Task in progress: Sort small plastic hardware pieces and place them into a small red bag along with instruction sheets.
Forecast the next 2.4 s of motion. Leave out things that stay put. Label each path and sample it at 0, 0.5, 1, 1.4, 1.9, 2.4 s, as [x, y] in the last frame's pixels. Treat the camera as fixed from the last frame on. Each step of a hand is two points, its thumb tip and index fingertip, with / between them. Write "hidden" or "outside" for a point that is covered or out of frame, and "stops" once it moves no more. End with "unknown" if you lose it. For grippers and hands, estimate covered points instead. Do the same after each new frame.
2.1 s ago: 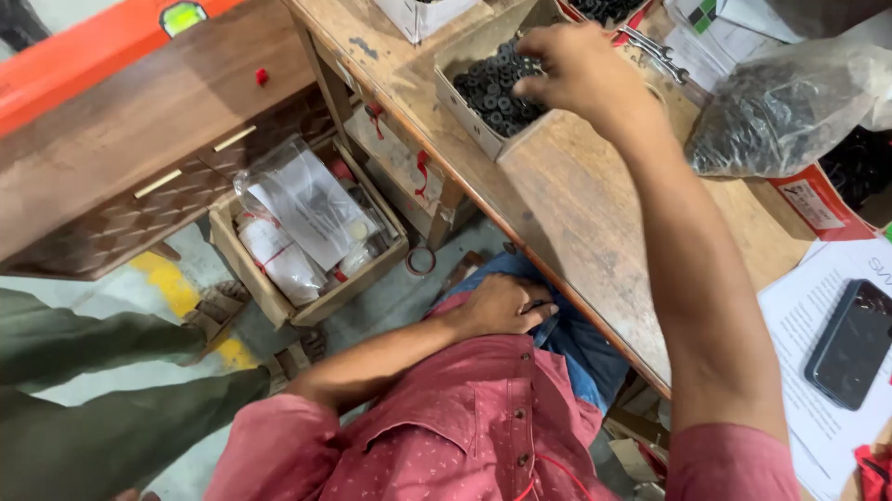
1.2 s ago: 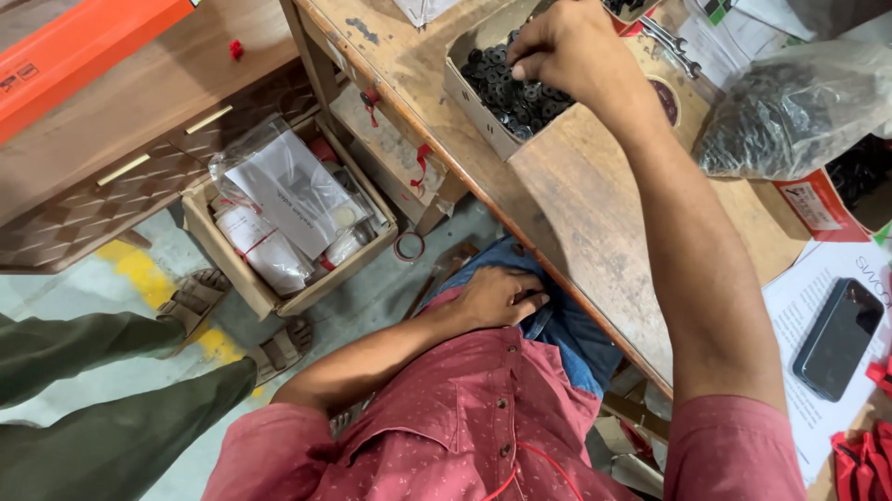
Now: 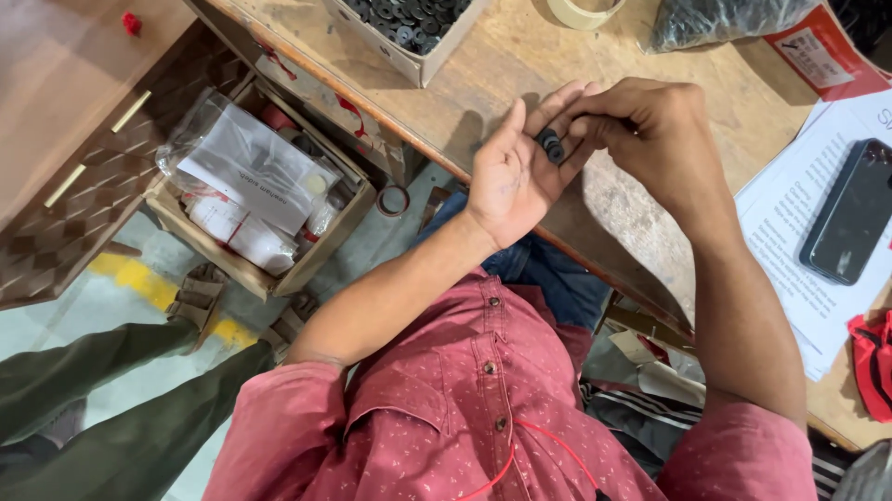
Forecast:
right hand: [583, 124]/[577, 102] [579, 118]/[572, 95] [597, 107]/[582, 84] [579, 104]/[573, 83] [598, 106]/[595, 87] [585, 119]/[575, 90]

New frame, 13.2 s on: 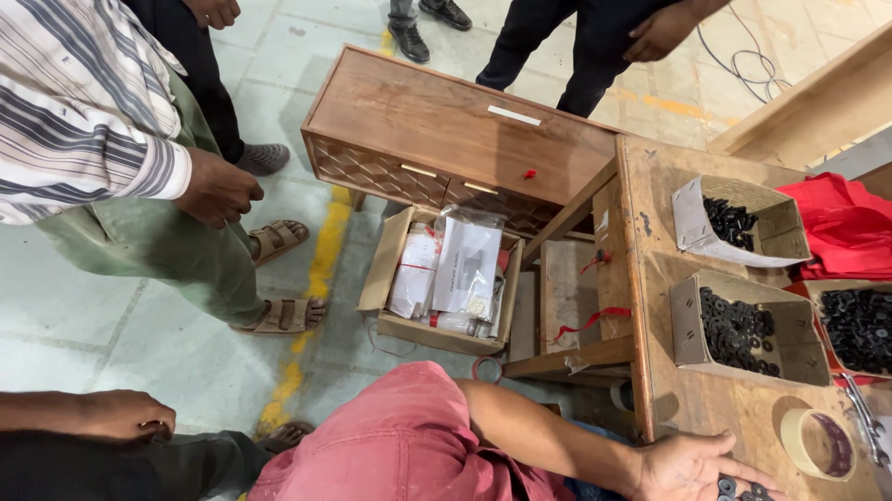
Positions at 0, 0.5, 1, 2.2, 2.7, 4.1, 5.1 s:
handful of small black washers: [742, 491] outside [753, 477] outside outside [750, 493] [764, 493]
left hand: [734, 431]/[776, 489] [732, 451]/outside [725, 413]/[779, 473] [731, 432]/[789, 491] [727, 430]/[789, 490] [720, 419]/[782, 476] [722, 414]/[790, 480]

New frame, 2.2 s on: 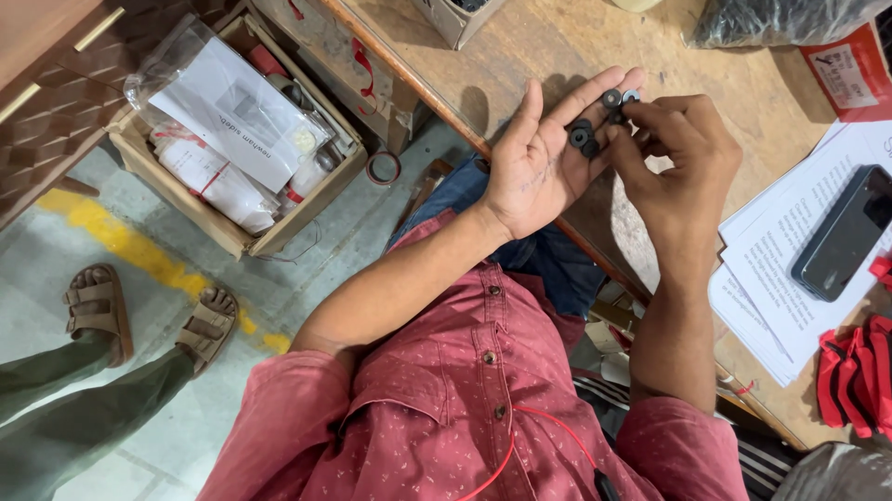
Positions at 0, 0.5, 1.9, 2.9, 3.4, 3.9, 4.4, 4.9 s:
left hand: [528, 81]/[617, 78] [523, 84]/[616, 77] [509, 79]/[605, 65] [504, 74]/[610, 67] [499, 74]/[609, 63] [508, 79]/[608, 76] [503, 77]/[605, 71] [510, 81]/[611, 72]
right hand: [621, 135]/[629, 116] [595, 165]/[607, 153] outside [598, 149]/[614, 126] [577, 147]/[583, 129] [597, 144]/[598, 121] [634, 123]/[640, 115] [637, 133]/[642, 126]

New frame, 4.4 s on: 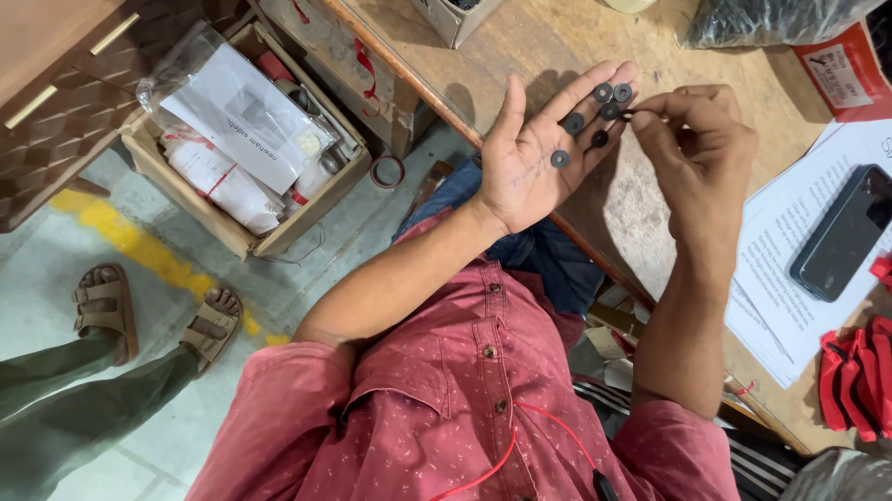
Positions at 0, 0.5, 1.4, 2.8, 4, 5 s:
right hand: [635, 121]/[641, 114] [638, 132]/[643, 126] [595, 139]/[599, 113] [566, 164]/[566, 144] [652, 111]/[641, 97] [608, 169]/[584, 132]

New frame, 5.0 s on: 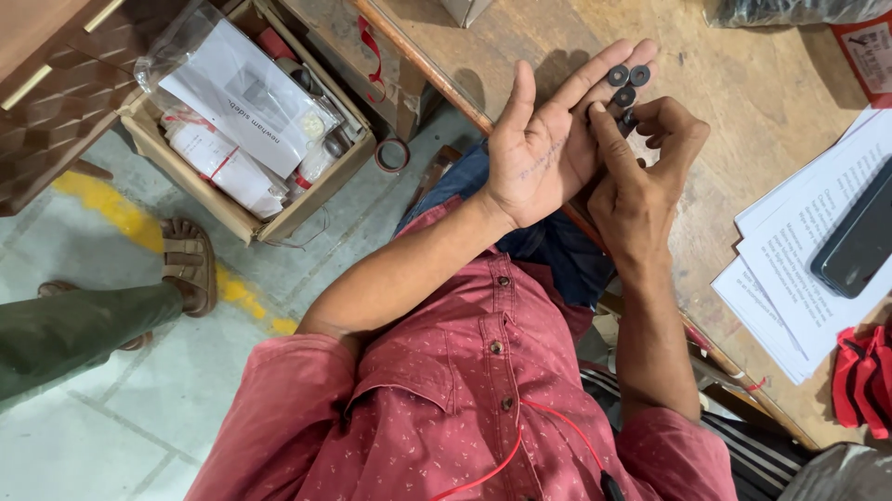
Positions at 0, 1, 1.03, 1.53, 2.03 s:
right hand: [622, 155]/[598, 115] [613, 113]/[625, 100] [615, 113]/[628, 99] [635, 173]/[612, 143] [650, 166]/[625, 111]

